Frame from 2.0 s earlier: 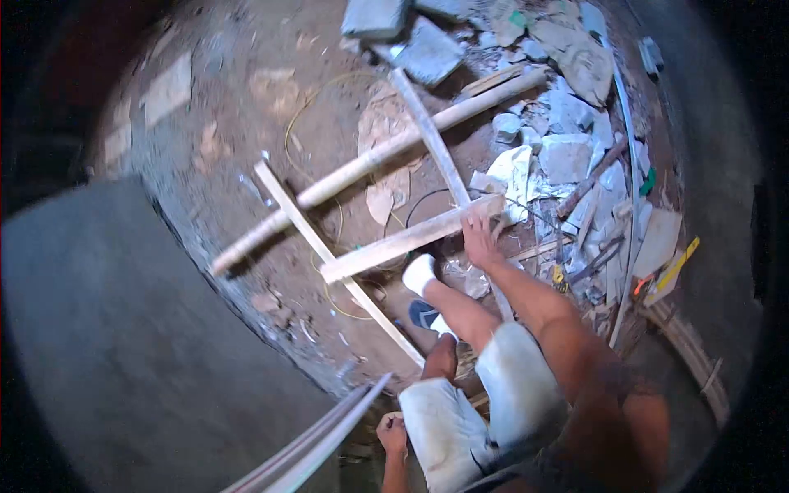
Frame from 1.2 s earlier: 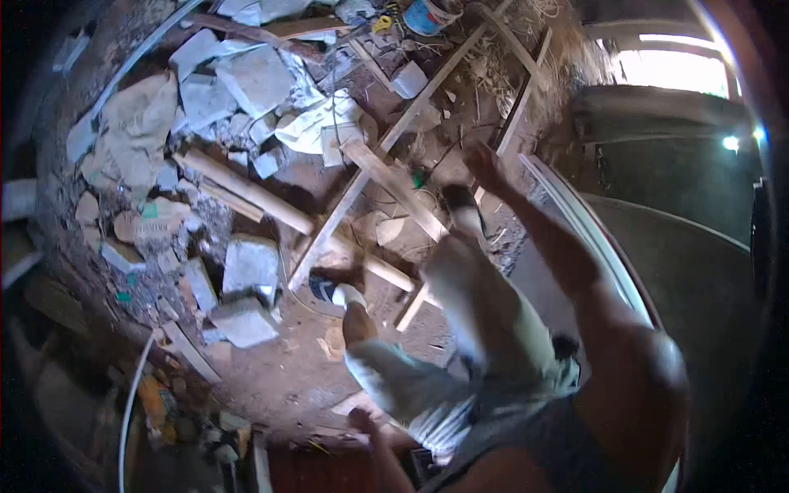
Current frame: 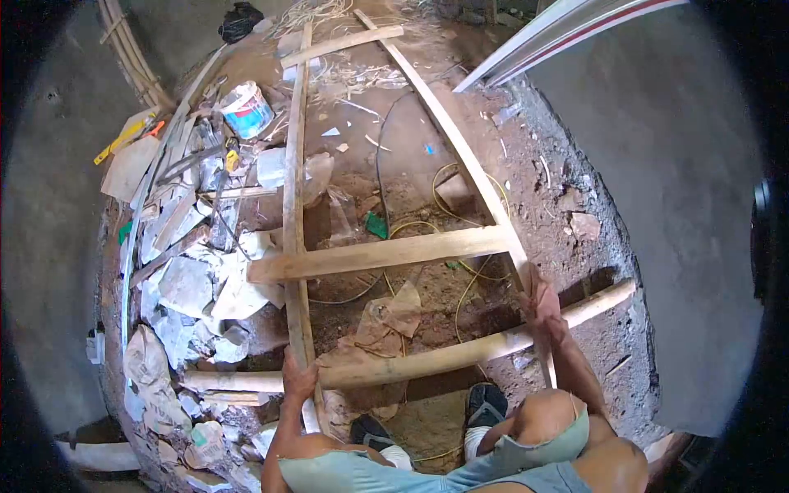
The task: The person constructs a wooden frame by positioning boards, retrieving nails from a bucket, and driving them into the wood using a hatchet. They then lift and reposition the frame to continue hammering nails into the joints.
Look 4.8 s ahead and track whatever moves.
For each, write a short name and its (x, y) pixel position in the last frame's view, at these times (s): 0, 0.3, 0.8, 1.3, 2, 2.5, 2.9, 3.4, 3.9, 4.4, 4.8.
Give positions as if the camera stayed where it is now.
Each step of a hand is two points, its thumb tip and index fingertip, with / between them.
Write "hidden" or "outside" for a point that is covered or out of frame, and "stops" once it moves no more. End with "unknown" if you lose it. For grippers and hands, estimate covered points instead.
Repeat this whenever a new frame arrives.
short wooden crosspiece: (380, 254) (380, 254) (380, 254) (363, 262) (395, 249) (398, 250) (400, 248) (402, 246) (404, 244) (398, 248) (389, 258)
long wooden rail: (293, 203) (295, 197) (291, 221) (289, 222) (289, 222) (289, 222) (286, 213) (283, 212) (278, 213) (282, 210) (331, 153)
long wooden rail: (471, 166) (479, 177) (483, 180) (491, 205) (491, 205) (491, 205) (491, 193) (492, 186) (492, 184) (486, 172) (398, 69)
left hand: (315, 359)/(297, 342) (314, 359)/(292, 341) (309, 363)/(286, 341) (249, 300)/(237, 295) (301, 289)/(275, 278) (296, 292)/(272, 282) (289, 295)/(274, 287) (272, 284)/(272, 283) (265, 284)/(270, 283) (269, 282)/(273, 283) (252, 314)/(252, 312)
right hand: (516, 290)/(533, 263) (526, 284)/(536, 260) (510, 252)/(507, 226) (462, 262)/(452, 242) (509, 245)/(523, 218) (518, 238)/(529, 214) (519, 244)/(532, 212) (534, 221)/(528, 213) (546, 221)/(528, 223) (523, 218)/(518, 216) (544, 246)/(540, 237)

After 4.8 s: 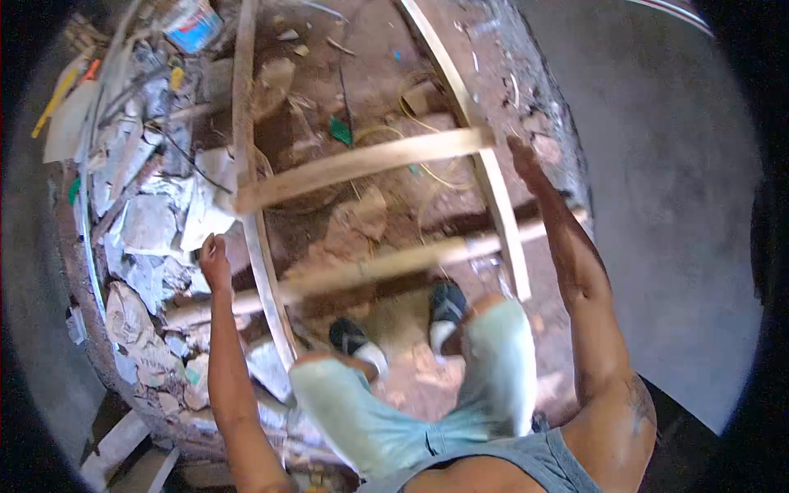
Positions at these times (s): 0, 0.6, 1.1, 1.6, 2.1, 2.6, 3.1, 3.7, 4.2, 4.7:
blue and white bucket: (191, 25) (191, 25) (191, 25) (191, 25) (191, 25) (125, 71) (234, 319) (456, 379) (512, 382) (535, 362)
wooden-handled hatchet: hidden hidden hidden (229, 10) (222, 2) outside outside (523, 468) outside outside
left hand: (223, 240)/(221, 236) (325, 476)/(334, 480) (142, 196)/(155, 211) (175, 10)/(175, 11) (178, 37)/(159, 40) (100, 90)/(101, 101) (200, 355)/(199, 344) (431, 388)/(430, 355) (512, 374)/(508, 368) (537, 375)/(544, 368)
right hand: (506, 162)/(503, 152) (594, 309)/(590, 318) outside (230, 12)/(222, 16) outside outside outside (515, 460)/(524, 451) outside outside

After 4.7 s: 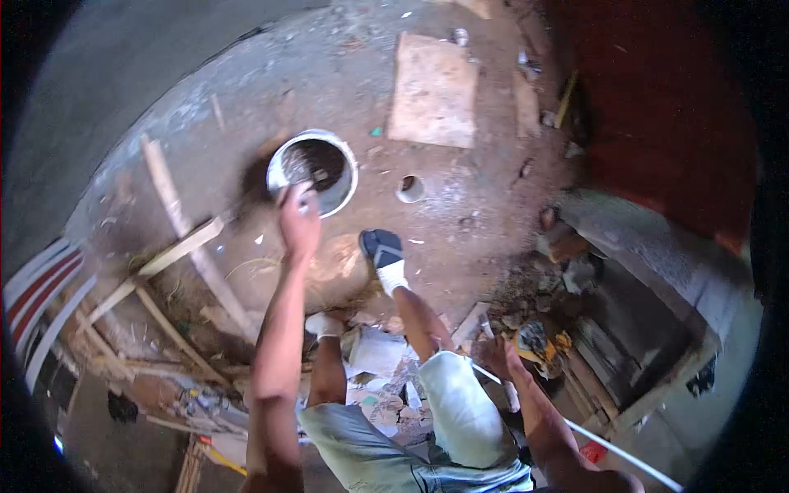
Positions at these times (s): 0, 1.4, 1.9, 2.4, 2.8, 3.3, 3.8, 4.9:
wooden-handled hatchet: (496, 345) (496, 326) (294, 284) (152, 291) (146, 289) (127, 305) (130, 296) (143, 257)
left hand: (308, 191)/(300, 178) (258, 277)/(255, 268) (200, 372)/(199, 370) (135, 307)/(134, 304) (134, 295)/(133, 292) (135, 294)/(134, 292) (137, 294)/(134, 290) (163, 306)/(156, 310)
right hand: (481, 351)/(487, 341) (472, 314)/(474, 295) (318, 312)/(317, 287) (161, 300)/(158, 287) (152, 302)/(146, 277) (138, 309)/(131, 299) (139, 296)/(132, 287) (156, 263)/(155, 258)

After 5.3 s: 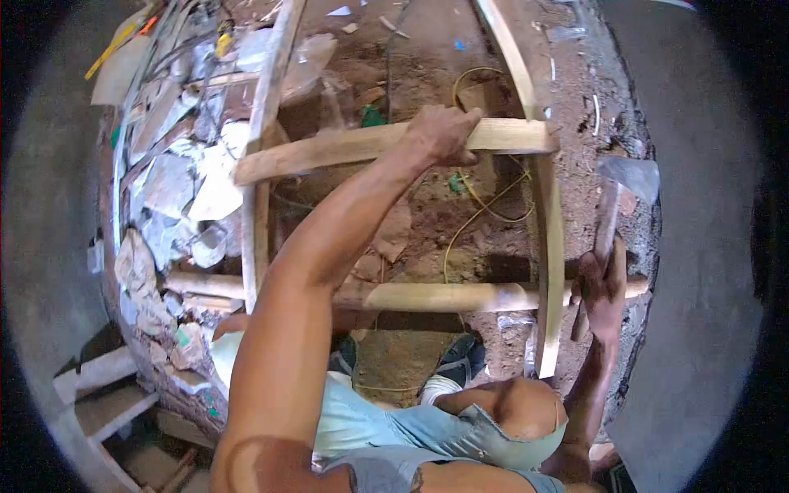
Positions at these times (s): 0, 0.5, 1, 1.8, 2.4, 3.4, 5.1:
short wooden crosspiece: (392, 139) (422, 133) (414, 136) (411, 136) (412, 136) (405, 136) (402, 137)
wooden-handled hatchet: (609, 219) (605, 192) (628, 151) (606, 154) (736, 209) (575, 175) (579, 180)
right hand: (589, 255)/(597, 231) (587, 237)/(602, 216) (606, 199)/(623, 190) (608, 192)/(611, 192) (685, 192)/(672, 184) (584, 200)/(580, 207) (593, 194)/(601, 188)

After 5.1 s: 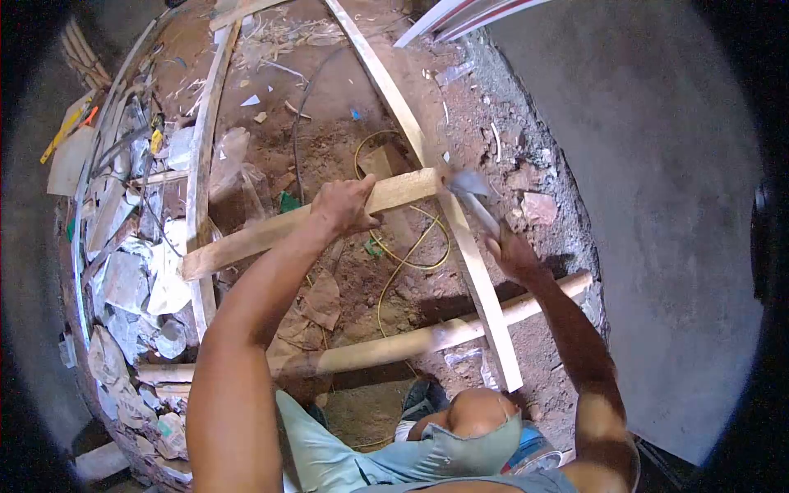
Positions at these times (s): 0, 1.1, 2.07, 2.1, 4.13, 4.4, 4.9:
long wooden rail: (197, 197) (197, 197) (197, 197) (197, 197) (202, 250) (198, 218) (196, 204)
long wooden rail: (408, 123) (408, 123) (408, 123) (408, 123) (459, 240) (403, 155) (409, 125)
wooden-handled hatchet: (482, 212) (613, 127) (544, 292) (543, 297) (508, 332) (508, 339) (527, 304)
left hand: (376, 217)/(366, 182) (377, 216)/(376, 173) (387, 209)/(369, 164) (376, 215)/(358, 171) (350, 451)/(340, 447) (285, 432)/(281, 425) (256, 420)/(242, 411)
right hand: (498, 221)/(505, 212) (582, 159)/(569, 149) (522, 326)/(533, 319) (517, 332)/(532, 323) (497, 358)/(498, 352) (484, 382)/(475, 373) (504, 333)/(527, 320)

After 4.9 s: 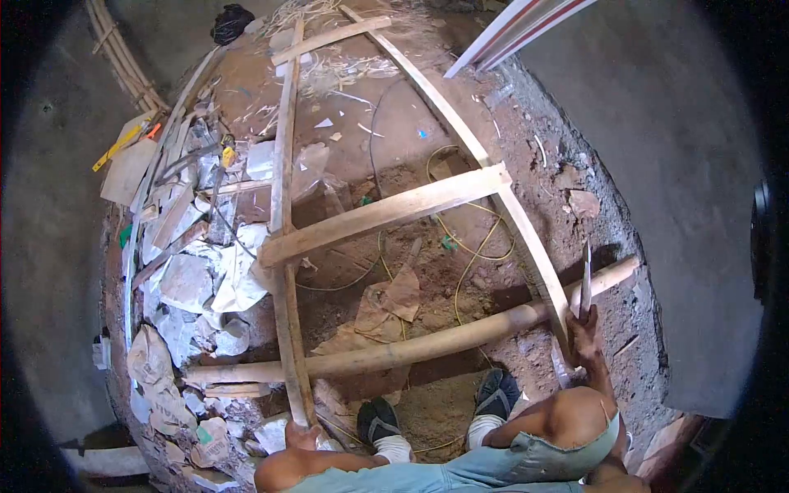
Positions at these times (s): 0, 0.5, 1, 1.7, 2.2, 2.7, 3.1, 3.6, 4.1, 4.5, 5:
short wooden crosspiece: (385, 211) (380, 211) (377, 213) (375, 214) (388, 210) (391, 202) (380, 196) (406, 207) (429, 210) stops
long wooden rail: (280, 203) (279, 219) (278, 221) (267, 224) (285, 210) (318, 205) (326, 170) (386, 210) (470, 231) stops
long wooden rail: (469, 138) (476, 142) (481, 144) (482, 143) (476, 142) (454, 127) stops
wooden-handled hatchet: (586, 286) (586, 295) (589, 295) (592, 294) (587, 297) (606, 332) stops
left hand: (318, 424)/(303, 415) (276, 346)/(255, 329) (298, 276)/(257, 258) (289, 275)/(265, 262) (292, 277)/(273, 262) (268, 270)/(260, 259) (248, 262)/(245, 254) (278, 263)/(274, 254) (319, 252)/(317, 242) (323, 250)/(321, 240) (385, 266)/(388, 252)
right hand: (570, 312)/(588, 303) (571, 311)/(575, 302) (574, 308)/(582, 301) (574, 312)/(583, 303) (575, 316)/(576, 315) (619, 333)/(626, 328) (591, 449)/(594, 446) (602, 446)/(602, 445) (587, 450)/(590, 447) (593, 439)/(592, 440) (636, 396)/(635, 386)

